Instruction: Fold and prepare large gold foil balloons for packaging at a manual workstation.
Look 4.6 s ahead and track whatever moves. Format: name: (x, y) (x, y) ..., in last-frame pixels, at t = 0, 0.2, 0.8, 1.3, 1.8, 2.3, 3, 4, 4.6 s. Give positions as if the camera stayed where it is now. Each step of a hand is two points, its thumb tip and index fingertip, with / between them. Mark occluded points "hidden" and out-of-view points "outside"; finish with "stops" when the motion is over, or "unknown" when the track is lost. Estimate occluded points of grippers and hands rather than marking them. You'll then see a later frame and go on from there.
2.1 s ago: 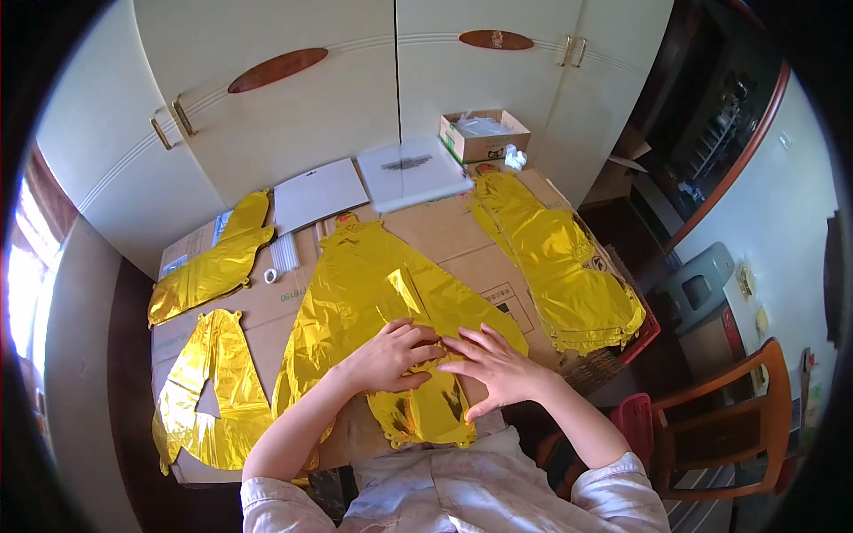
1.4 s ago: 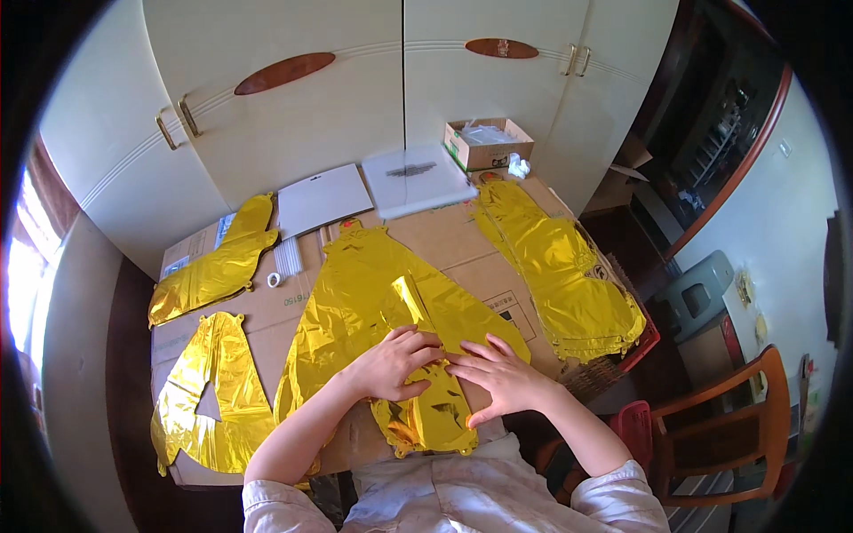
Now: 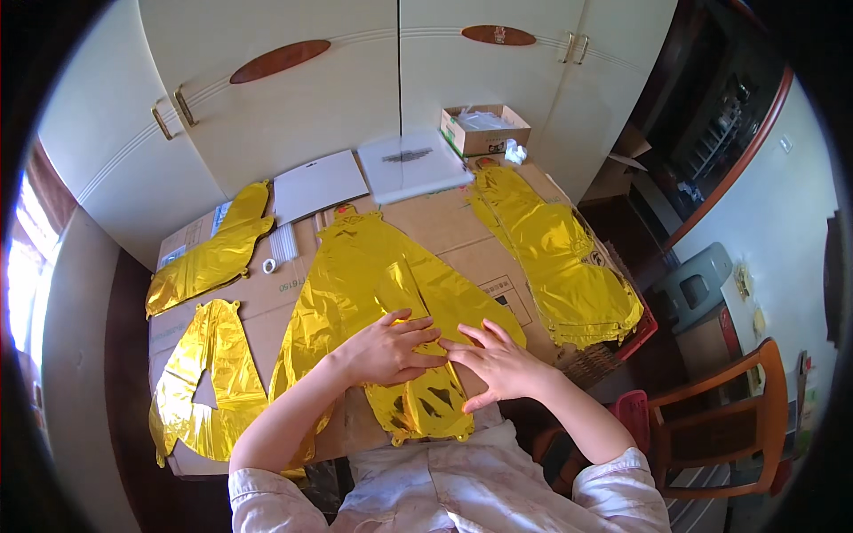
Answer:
left hand: (424, 373)/(445, 361) (423, 378)/(444, 360) (422, 379)/(444, 359) (423, 379)/(444, 348) (422, 380)/(445, 351) (428, 385)/(451, 357) (425, 383)/(446, 357) (401, 362)/(403, 329) (395, 358)/(396, 330)
right hand: (464, 409)/(448, 353) (465, 408)/(453, 363) (473, 411)/(467, 407) (477, 418)/(470, 414) (452, 341)/(443, 307) (463, 355)/(454, 322) (468, 350)/(462, 317) (507, 349)/(517, 308) (428, 397)/(409, 372)

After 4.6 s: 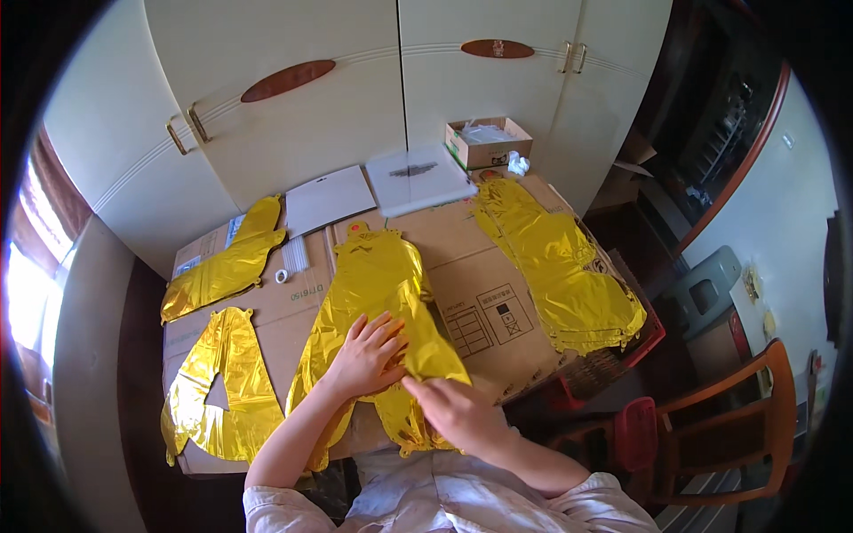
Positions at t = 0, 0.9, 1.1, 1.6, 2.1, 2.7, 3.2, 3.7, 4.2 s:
left hand: (400, 365)/(401, 338) (431, 347)/(437, 308) (430, 350)/(436, 309) stops
right hand: (430, 401)/(412, 376) (396, 419)/(382, 399) (458, 376)/(447, 358) (461, 384)/(450, 373) (465, 397)/(462, 388) (459, 395)/(452, 380) (456, 389)/(448, 376) (433, 404)/(431, 380) (434, 406)/(429, 382)

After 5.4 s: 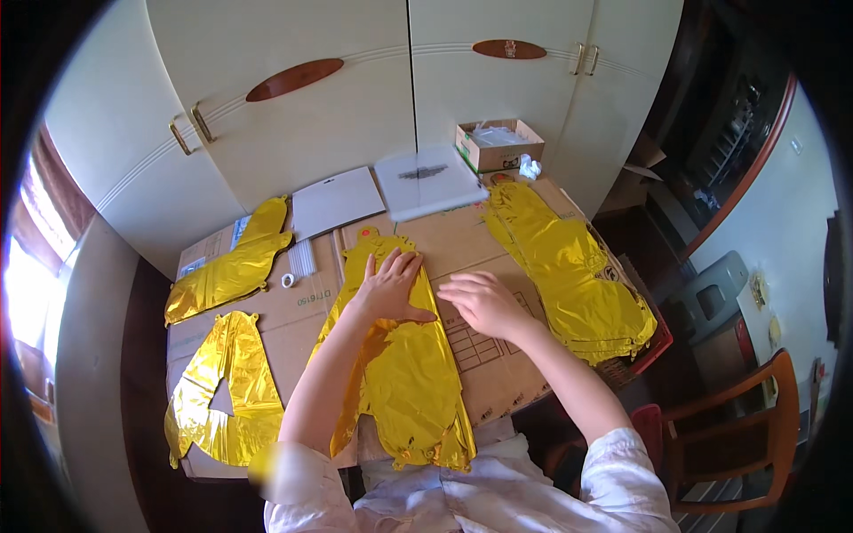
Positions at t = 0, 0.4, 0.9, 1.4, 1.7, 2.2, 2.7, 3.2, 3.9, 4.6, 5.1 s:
right hand: (455, 304)/(442, 297) (455, 307)/(433, 305) (470, 334)/(445, 337) (478, 363)/(458, 368) (484, 376)/(462, 381) (490, 386)/(466, 390) (482, 387)/(463, 388) (476, 388)/(462, 387) (474, 389)/(462, 388) (463, 339)/(451, 313) (436, 339)/(437, 296)

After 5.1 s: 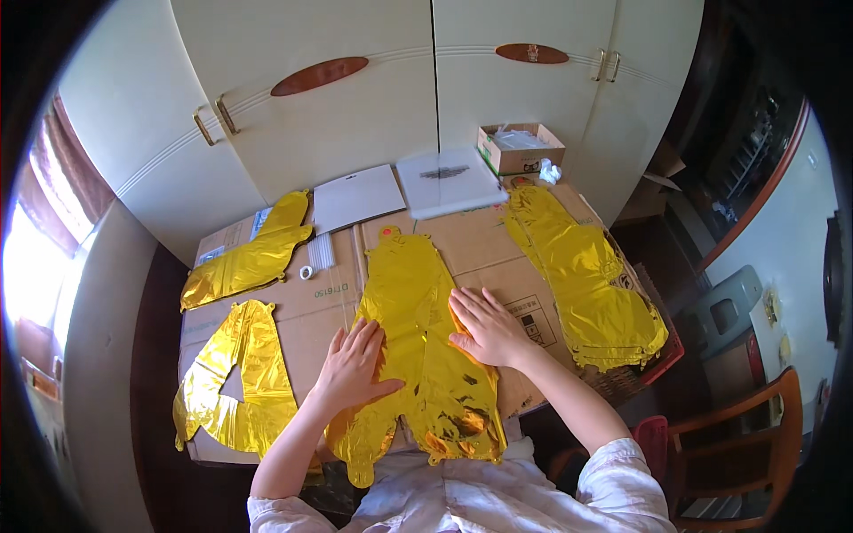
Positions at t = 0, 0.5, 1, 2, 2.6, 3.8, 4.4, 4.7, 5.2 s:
large gold foil balloon: (416, 342) (421, 340) (425, 336) (426, 333) (422, 337) (436, 334) (443, 335) stops
left hand: (400, 385)/(376, 328) (408, 377)/(386, 322) (413, 374)/(391, 321) (425, 367)/(406, 315) (359, 405)/(322, 377) (416, 411)/(402, 405) (452, 375)/(436, 370) (396, 337)/(388, 303) (404, 335)/(396, 295)
right hand: (450, 337)/(454, 294) (450, 335)/(457, 288) (455, 324)/(460, 286) (448, 335)/(460, 291) (446, 339)/(460, 296) (426, 349)/(418, 331) (456, 353)/(451, 340) (463, 359)/(456, 358) (469, 355)/(462, 355)

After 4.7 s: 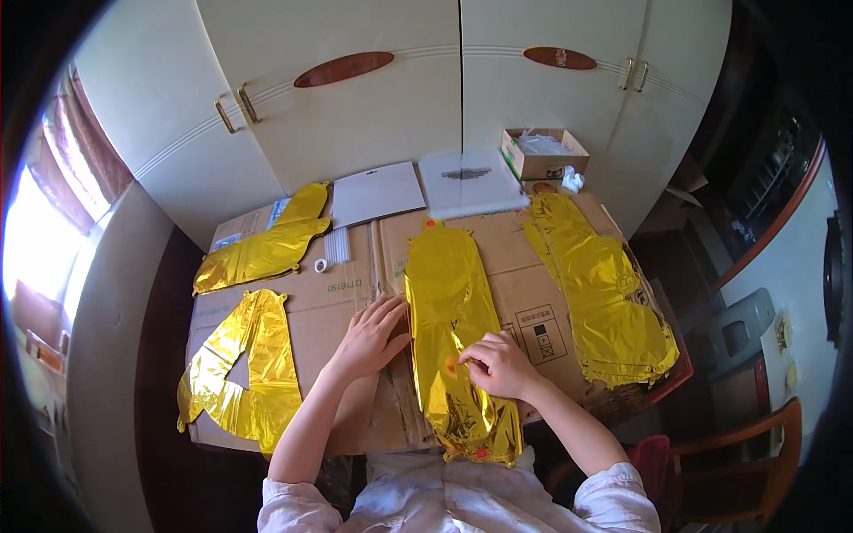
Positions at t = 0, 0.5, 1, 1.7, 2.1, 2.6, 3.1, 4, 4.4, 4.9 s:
left hand: (407, 337)/(402, 302) (415, 335)/(410, 294) (425, 340)/(414, 292) (427, 342)/(414, 291) unknown
right hand: (472, 364)/(466, 362) (479, 360)/(472, 360) (482, 360)/(476, 359) (485, 357)/(476, 352) (459, 394)/(439, 378) (459, 400)/(440, 385) (441, 415)/(420, 396) stops

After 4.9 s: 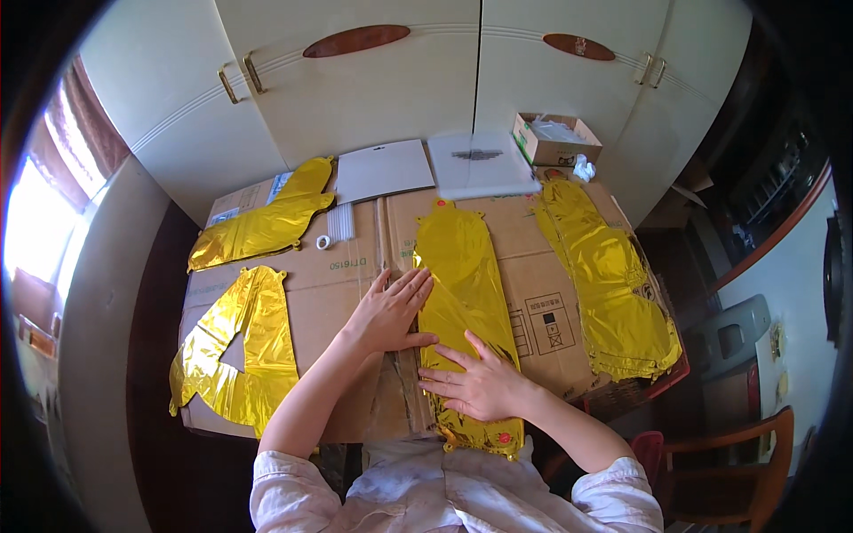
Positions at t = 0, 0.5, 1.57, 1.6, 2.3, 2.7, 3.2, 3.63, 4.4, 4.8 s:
right hand: (446, 405)/(422, 383) (472, 316)/(460, 297) (475, 325)/(455, 321) (475, 325)/(455, 321) (474, 325)/(455, 323) (467, 332)/(454, 325) (442, 384)/(423, 374) (446, 402)/(422, 396) unknown

